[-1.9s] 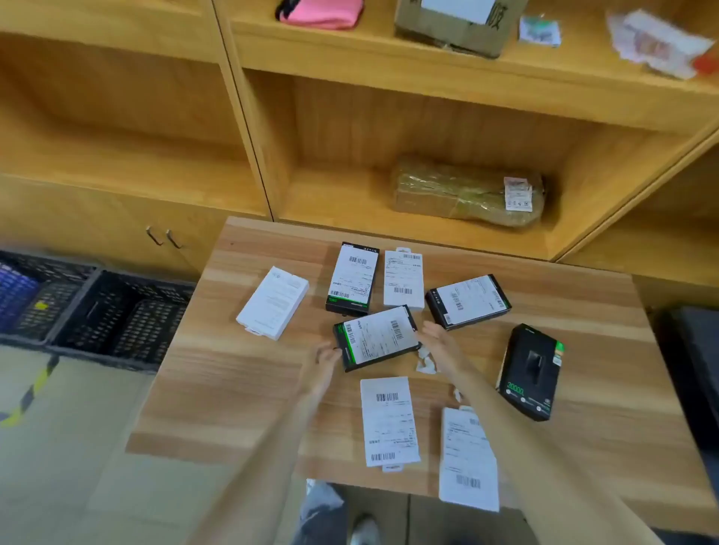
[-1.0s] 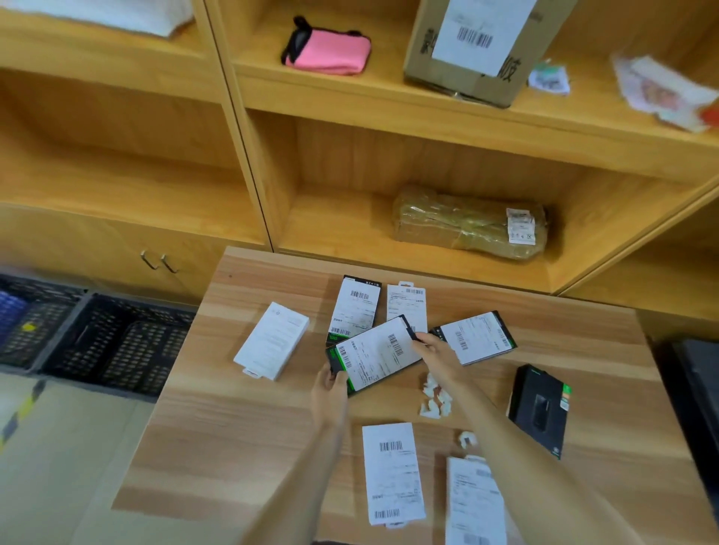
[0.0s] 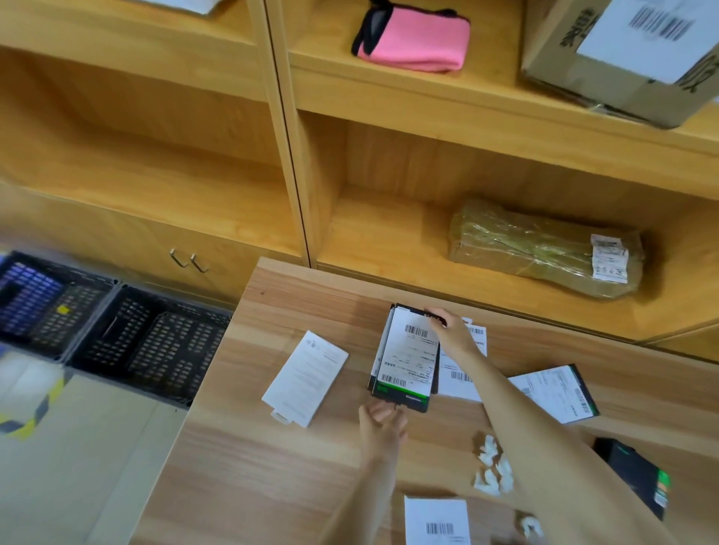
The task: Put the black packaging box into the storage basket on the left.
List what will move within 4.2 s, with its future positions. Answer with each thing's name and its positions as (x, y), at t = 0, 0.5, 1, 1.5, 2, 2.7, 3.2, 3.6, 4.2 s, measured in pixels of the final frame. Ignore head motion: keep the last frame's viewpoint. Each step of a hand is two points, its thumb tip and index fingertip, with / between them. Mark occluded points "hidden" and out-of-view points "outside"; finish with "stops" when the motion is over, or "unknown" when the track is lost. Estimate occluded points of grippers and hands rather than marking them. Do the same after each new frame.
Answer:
black box with green stripe and white label: (407, 356) (390, 376) (396, 405) (428, 487) outside outside outside outside outside
black box with green stripe and white label: (383, 346) (355, 381) hidden hidden hidden hidden hidden hidden hidden
left hand: (406, 412)/(390, 405) (381, 412)/(369, 409) (367, 425)/(357, 415) (376, 501)/(372, 495) outside outside outside outside outside
right hand: (432, 317)/(426, 309) (424, 346)/(423, 349) (438, 385)/(439, 382) (477, 462)/(479, 451) (409, 526)/(412, 515) (34, 531)/(63, 520) outside outside outside

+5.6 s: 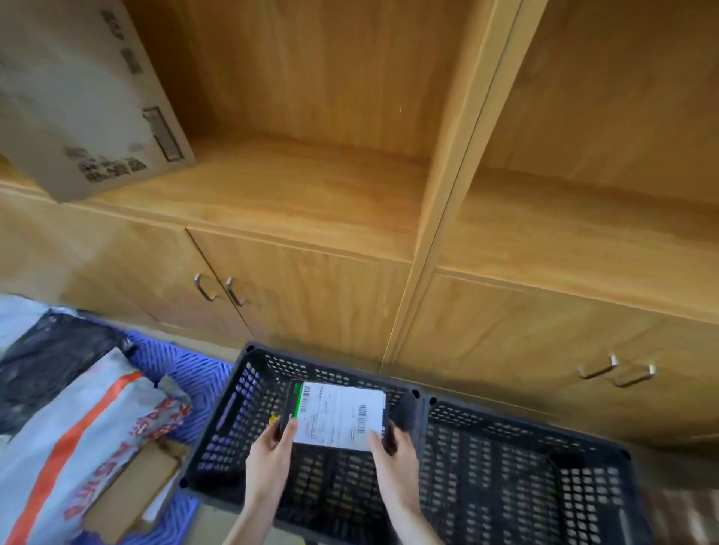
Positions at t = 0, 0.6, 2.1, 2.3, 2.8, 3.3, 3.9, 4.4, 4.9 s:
left hand: (297, 421)/(297, 426) (315, 405)/(311, 408) (300, 442)/(306, 432) (296, 448)/(302, 438) (320, 453)/(320, 426) outside unknown
right hand: (369, 430)/(379, 424) (353, 419)/(362, 416) (382, 447)/(396, 426) (395, 446)/(405, 421) (450, 516)/(466, 450) outside unknown

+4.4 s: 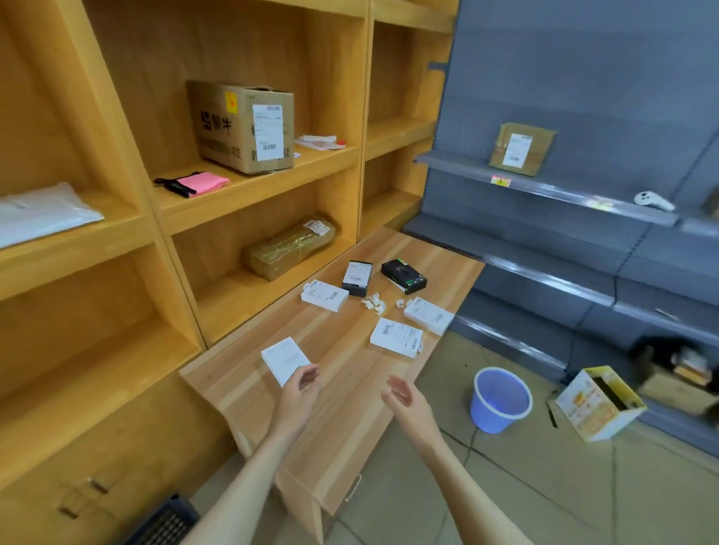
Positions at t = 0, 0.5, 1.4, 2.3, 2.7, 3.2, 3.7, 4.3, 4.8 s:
black box with product picture and green accents: (403, 275) (403, 275) (403, 275) (403, 275) (401, 283) (393, 270) (376, 271) (360, 279) (357, 283)
left hand: (320, 378)/(323, 370) (350, 321)/(350, 312) (414, 275)/(409, 271) (405, 269)/(399, 267) (411, 275)/(394, 271) (418, 264)/(400, 257) (382, 258)/(374, 263) (357, 261)/(351, 276) (354, 278)/(359, 280)
right hand: (383, 393)/(387, 378) (401, 326)/(404, 320) (453, 272)/(451, 269) (425, 263)/(428, 262) (414, 272)/(412, 275) (406, 255)/(405, 257) (388, 255)/(387, 250) (373, 259)/(370, 257) (371, 261)/(369, 258)

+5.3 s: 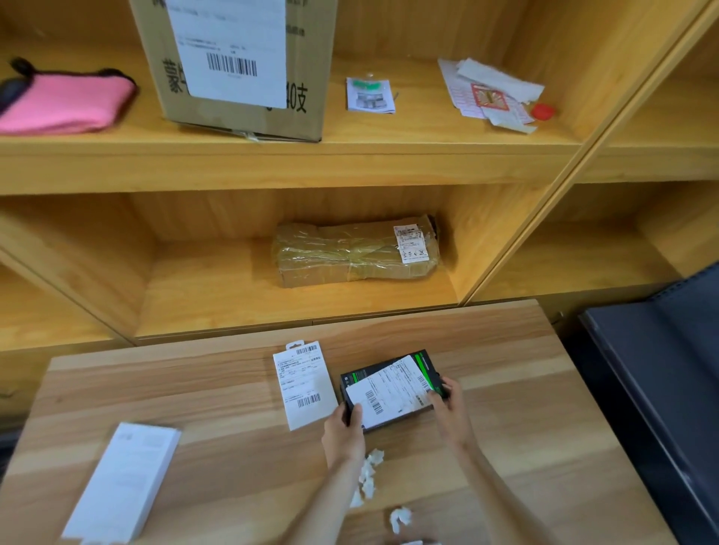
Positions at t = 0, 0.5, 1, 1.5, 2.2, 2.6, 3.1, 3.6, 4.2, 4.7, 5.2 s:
black box with product picture and green accents: (392, 390) (394, 463) outside hidden hidden hidden hidden hidden hidden hidden outside
left hand: (360, 406)/(352, 418) (340, 440)/(342, 436) outside outside unknown
right hand: (429, 399)/(435, 382) (428, 429)/(439, 409) (362, 530)/(373, 491) outside outside outside outside outside outside outside outside

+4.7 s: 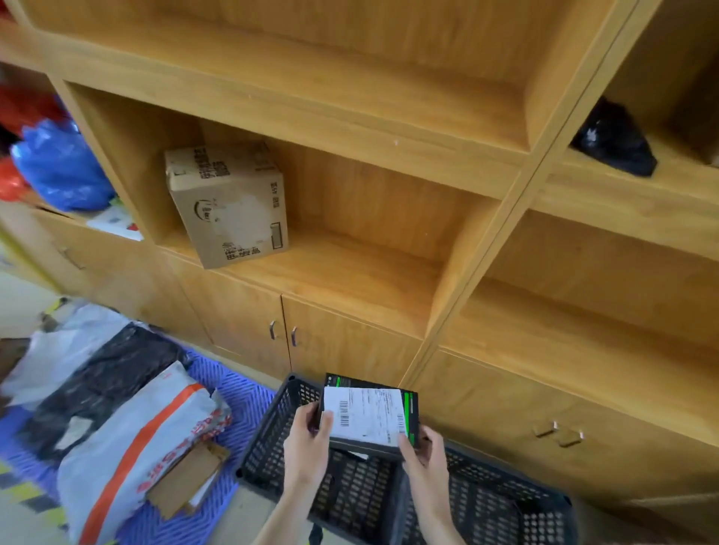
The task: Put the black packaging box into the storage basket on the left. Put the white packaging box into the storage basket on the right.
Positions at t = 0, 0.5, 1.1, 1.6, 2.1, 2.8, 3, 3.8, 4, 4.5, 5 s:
black box with product picture and green accents: (368, 415) (361, 415) (356, 434) (351, 433) (349, 447) (349, 447) (349, 447) (349, 447) (349, 447) (349, 447) hidden
left hand: (329, 409)/(319, 405) (330, 416)/(325, 415) (338, 418)/(331, 412) (338, 416)/(331, 417) (335, 419)/(324, 412) (375, 393)/(363, 380) (388, 400)/(371, 382) (492, 501)/(467, 455) outside/(562, 485) outside outside
right hand: (397, 433)/(412, 424) (366, 430)/(380, 424) (362, 437)/(374, 433) (360, 435)/(372, 436) (367, 433)/(387, 428) (416, 415)/(441, 398) (436, 434)/(461, 414) outside/(632, 534) outside outside outside

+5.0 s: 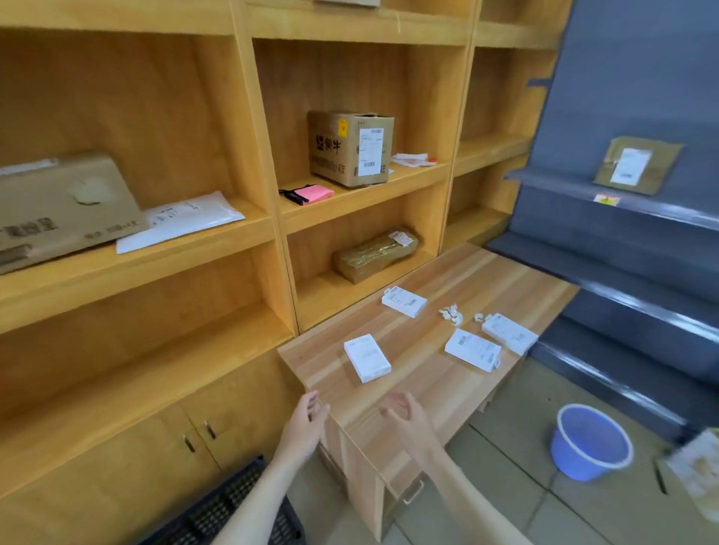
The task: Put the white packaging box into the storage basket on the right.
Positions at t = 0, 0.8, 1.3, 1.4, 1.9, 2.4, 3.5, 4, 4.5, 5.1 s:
white box with barcode label: (473, 349) (473, 349) (473, 349) (473, 349) (483, 358) (491, 348) (524, 336) (524, 340) (506, 328) (442, 336)
left hand: (330, 403)/(320, 391) (400, 342)/(398, 336) (443, 338)/(437, 335) (453, 339)/(448, 335) (466, 339)/(456, 335) (484, 334)/(474, 331) (514, 321)/(507, 313) (519, 326)/(509, 317) (507, 317)/(494, 309) (443, 335)/(427, 333)
right hand: (381, 409)/(386, 396) (444, 338)/(449, 333) (492, 331)/(495, 329) (503, 332)/(506, 330) (510, 348)/(513, 338) (518, 335)/(525, 331) (550, 330)/(550, 319) (551, 339)/(546, 328) (537, 324)/(533, 317) (473, 326)/(470, 318)

